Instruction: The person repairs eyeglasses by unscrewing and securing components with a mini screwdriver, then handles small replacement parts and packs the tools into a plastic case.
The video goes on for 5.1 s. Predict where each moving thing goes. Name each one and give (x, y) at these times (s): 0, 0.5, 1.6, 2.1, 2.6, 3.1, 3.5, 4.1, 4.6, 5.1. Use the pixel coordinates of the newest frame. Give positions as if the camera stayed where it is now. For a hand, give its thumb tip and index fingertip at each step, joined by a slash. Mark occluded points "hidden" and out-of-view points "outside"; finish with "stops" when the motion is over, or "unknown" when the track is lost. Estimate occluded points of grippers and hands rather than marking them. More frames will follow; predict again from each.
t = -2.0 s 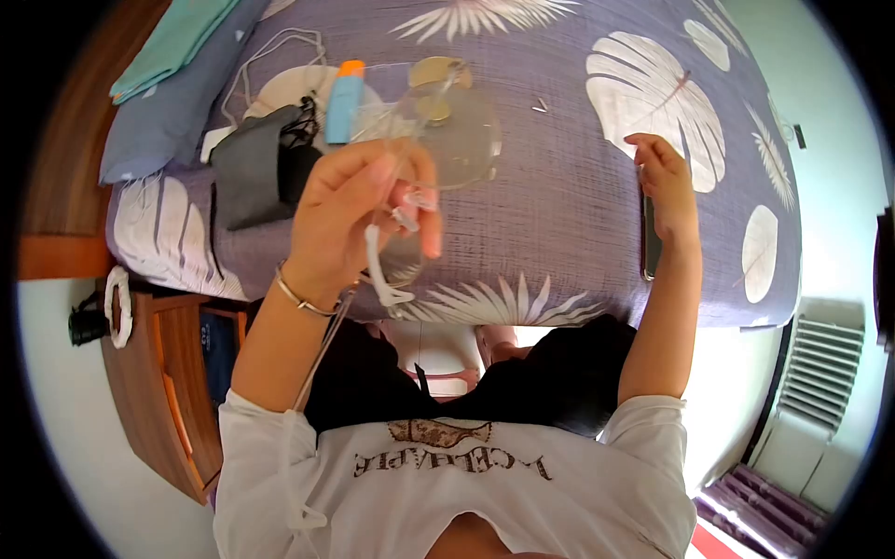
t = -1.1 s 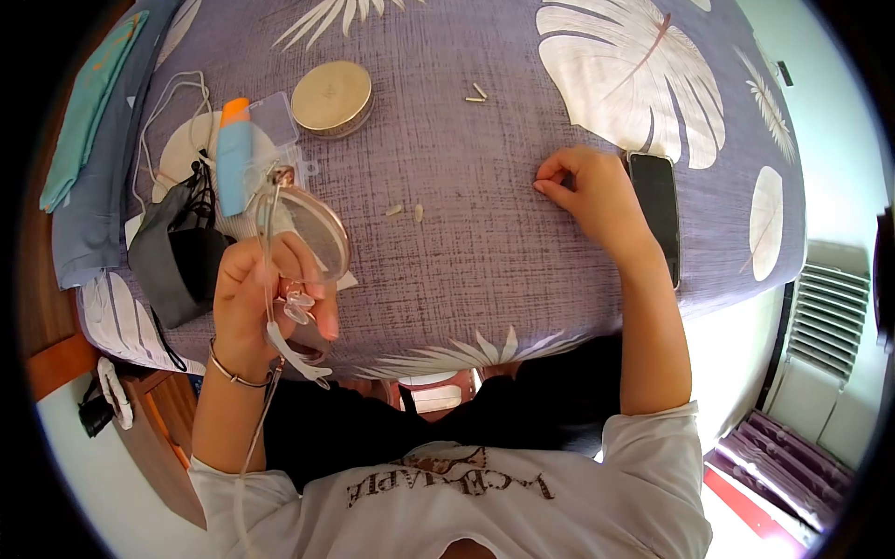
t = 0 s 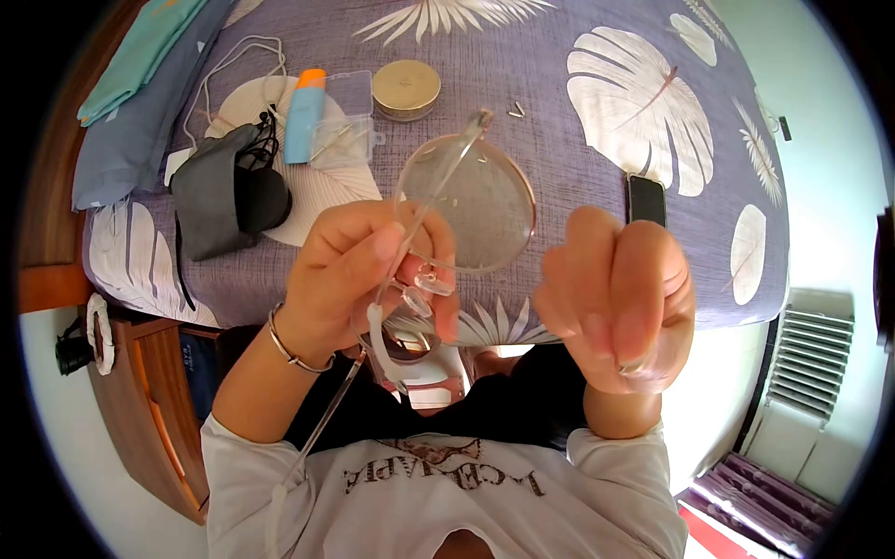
round metal-framed eyeglasses: (427, 273) (420, 336) (431, 455) (414, 461) (447, 381) (445, 439) (448, 402) (447, 371) (439, 333) (368, 362)
tiny screw: (622, 370) hidden hidden (516, 495) hidden hidden hidden hidden hidden (660, 335)
left hand: (380, 230)/(409, 286) (391, 287)/(410, 343) (371, 462)/(429, 437) (355, 466)/(429, 447) (421, 350)/(461, 394) (458, 371)/(447, 470) (452, 351)/(440, 454) (399, 339)/(475, 425) (404, 357)/(439, 300) (349, 427)/(358, 380)
right hand: (633, 371)/(618, 334) (500, 467)/(565, 421) (485, 475)/(505, 499) (525, 455)/(504, 489) (475, 451)/(495, 477) (502, 453)/(524, 444) (626, 271)/(612, 233) (690, 304)/(719, 268) (680, 377)/(699, 378) (656, 349)/(706, 309)

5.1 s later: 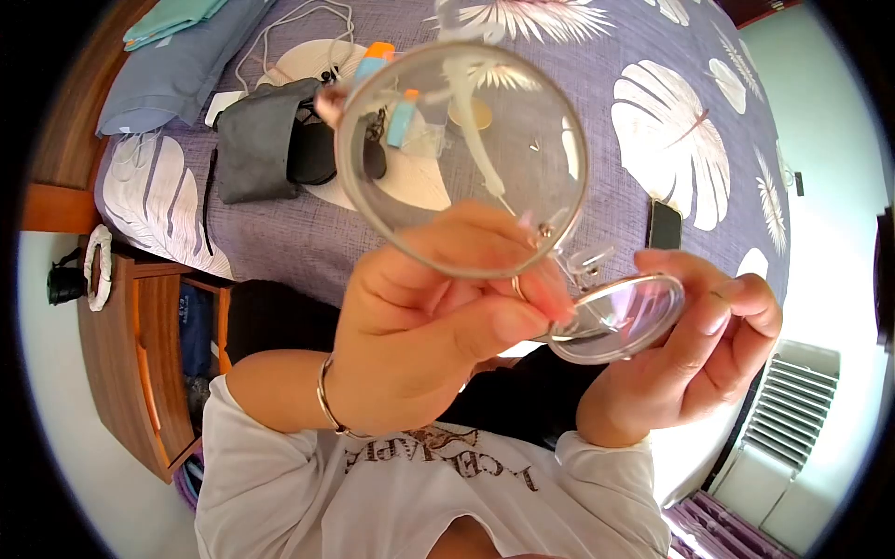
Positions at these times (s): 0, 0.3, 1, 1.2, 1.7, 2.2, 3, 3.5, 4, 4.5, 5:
round metal-framed eyeglasses: (538, 273) (549, 283) (572, 349) (568, 320) (572, 268) (568, 284) (541, 264) (533, 259) (544, 265) (553, 279) (549, 276)
mini double-ended screwdriver: hidden hidden (682, 421) (683, 397) (681, 340) (654, 356) (638, 383) (627, 368) (617, 362) hidden hidden
tiny screw: (715, 293) (697, 302) (655, 321) (643, 326) (592, 327) (568, 342) hidden hidden (550, 336) stops
left hand: (511, 332)/(511, 294) (551, 376)/(531, 340) (552, 393)/(561, 363) (548, 389)/(565, 341) (558, 297)/(537, 263) (549, 291)/(524, 301) (524, 239)/(496, 289) (512, 229)/(488, 283) (506, 247)/(499, 291) (512, 282)/(508, 296) (508, 272)/(511, 291)
right hand: (717, 297)/(741, 281) (634, 369)/(653, 373) (641, 358)/(667, 362) (636, 321)/(662, 317) (585, 324)/(616, 316) (549, 345)/(587, 334) (564, 364)/(607, 351) (557, 345)/(588, 326) (552, 333)/(584, 334) (531, 339)/(559, 341) (552, 317)/(566, 328)

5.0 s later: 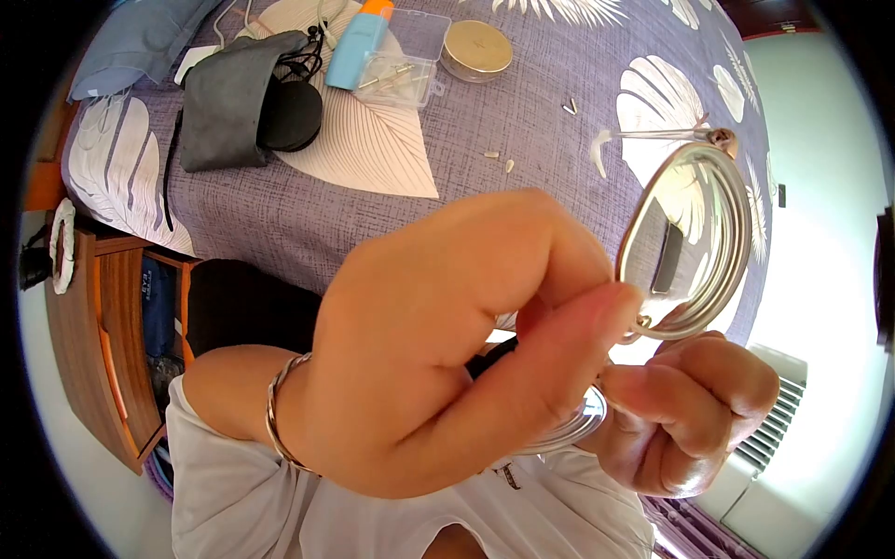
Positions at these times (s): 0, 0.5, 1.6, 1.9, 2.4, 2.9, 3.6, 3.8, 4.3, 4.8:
round metal-framed eyeglasses: (632, 324) (626, 322) (617, 318) (617, 319) (615, 319) (594, 261) (593, 242) (592, 237) (587, 255) (604, 286)
mini double-ended screwdriver: hidden hidden hidden hidden hidden (757, 309) (739, 428) (762, 353) (683, 321) (669, 368)
left hand: (586, 317)/(570, 332) (590, 296)/(567, 323) (586, 271)/(547, 333) (593, 277)/(547, 337) (600, 279)/(545, 346) (572, 196)/(563, 254) (572, 189)/(587, 225) (564, 173)/(569, 229) (574, 203)/(560, 251) (580, 245)/(557, 297)
right hand: (605, 358)/(621, 373) (592, 360)/(617, 374) (569, 378)/(601, 376) (572, 377)/(610, 370) (678, 429)/(725, 383) (745, 354)/(782, 241) (777, 418)/(796, 361) (752, 396)/(813, 321) (684, 362)/(726, 320) (612, 389)/(669, 369)

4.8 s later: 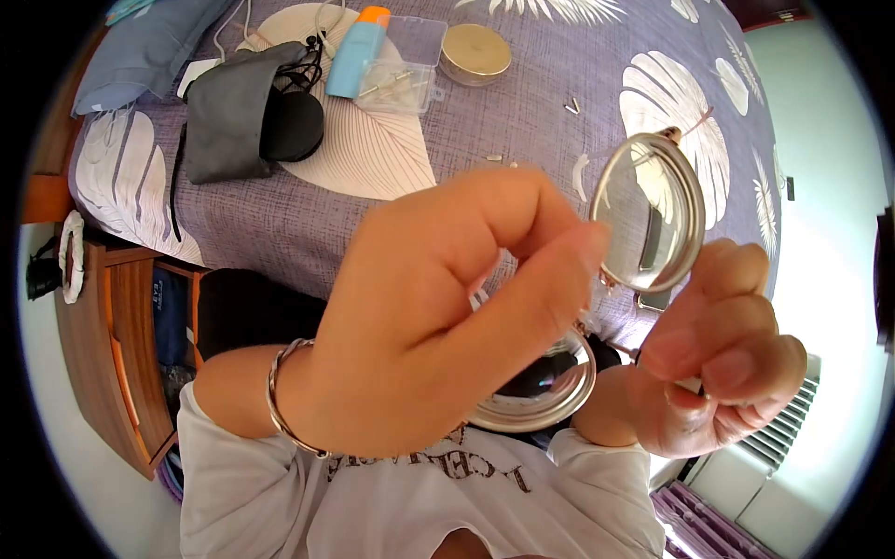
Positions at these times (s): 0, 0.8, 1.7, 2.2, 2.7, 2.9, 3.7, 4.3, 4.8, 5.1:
mini double-ended screwdriver: (668, 372) (651, 364) (643, 364) (639, 365) (637, 368) (640, 366) (640, 369) (636, 367) (748, 392) (752, 361)
left hand: (571, 245)/(551, 300) (575, 245)/(564, 286) (579, 248)/(559, 294) (577, 240)/(559, 286) (577, 245)/(550, 290) (576, 237)/(548, 292) (577, 240)/(550, 295) (571, 245)/(549, 293) (585, 249)/(544, 303) (588, 229)/(548, 299)
right hand: (608, 394)/(669, 372) (594, 399)/(667, 378) (591, 403)/(661, 379) (581, 409)/(659, 391) (559, 403)/(669, 392) (549, 399)/(666, 386) (546, 393)/(674, 383) (581, 343)/(672, 374) (748, 439)/(791, 387) (741, 455)/(785, 394)

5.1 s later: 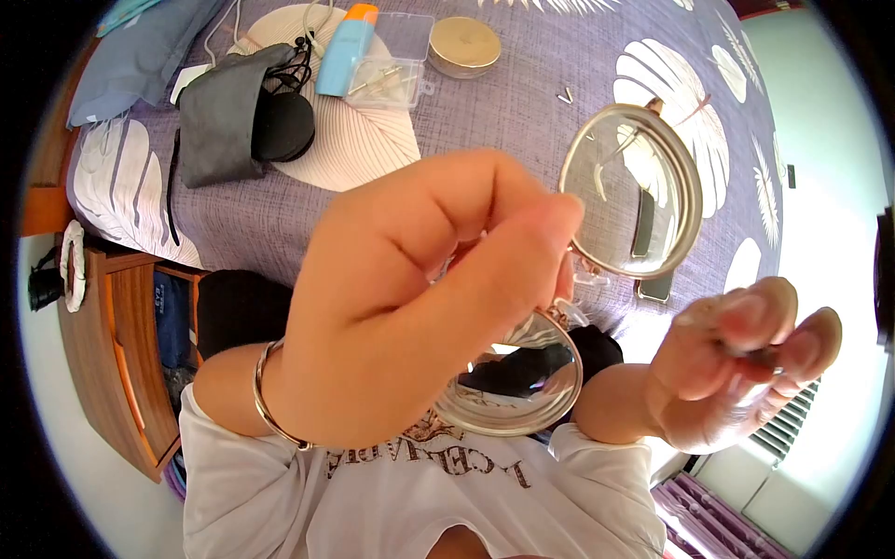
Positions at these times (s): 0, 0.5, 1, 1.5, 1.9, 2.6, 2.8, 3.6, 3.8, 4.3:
round metal-framed eyeglasses: (576, 273) (580, 276) (579, 278) (578, 276) (576, 274) (563, 247) (560, 246) (564, 248) (564, 245) (580, 277)
mini double-ended screwdriver: (748, 356) (645, 366) (637, 361) (634, 360) (632, 361) (610, 325) (607, 323) (612, 332) (608, 330) (719, 364)
left hand: (559, 216)/(523, 292) (558, 227)/(539, 280) (556, 232)/(531, 295) (568, 236)/(529, 293) (566, 235)/(533, 293) (542, 209)/(529, 261) (540, 205)/(524, 259) (528, 213)/(521, 251) (525, 204)/(519, 251) (541, 227)/(514, 280)
right hand: (735, 458)/(785, 392) (598, 413)/(642, 365) (610, 399)/(656, 352) (603, 398)/(648, 359) (606, 399)/(648, 361) (549, 348)/(641, 333) (534, 348)/(635, 338) (555, 322)/(621, 340) (562, 308)/(639, 320) (727, 473)/(786, 315)

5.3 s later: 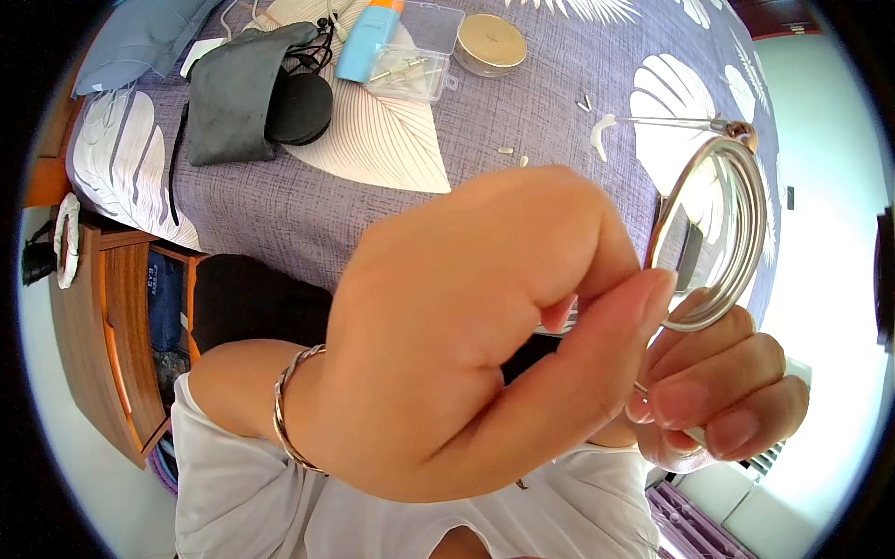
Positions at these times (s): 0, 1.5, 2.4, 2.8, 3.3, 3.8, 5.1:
round metal-framed eyeglasses: (664, 300) (645, 304) (676, 362) (675, 369) (666, 292) (661, 293) (663, 330)
mini double-ended screwdriver: (682, 423) (693, 413) (715, 447) (714, 454) (722, 402) (740, 375) (785, 413)
left hand: (621, 302)/(592, 320) (617, 279)/(584, 308) (722, 304)/(621, 307) (739, 335)/(622, 306) (713, 342)/(638, 284) (620, 370)/(692, 305) (634, 425)/(685, 349)
right hand: (686, 442)/(726, 439) (605, 433)/(695, 415) (592, 398)/(673, 392) (593, 404)/(673, 399) (577, 389)/(661, 336) (621, 346)/(682, 318) (652, 413)/(776, 362)

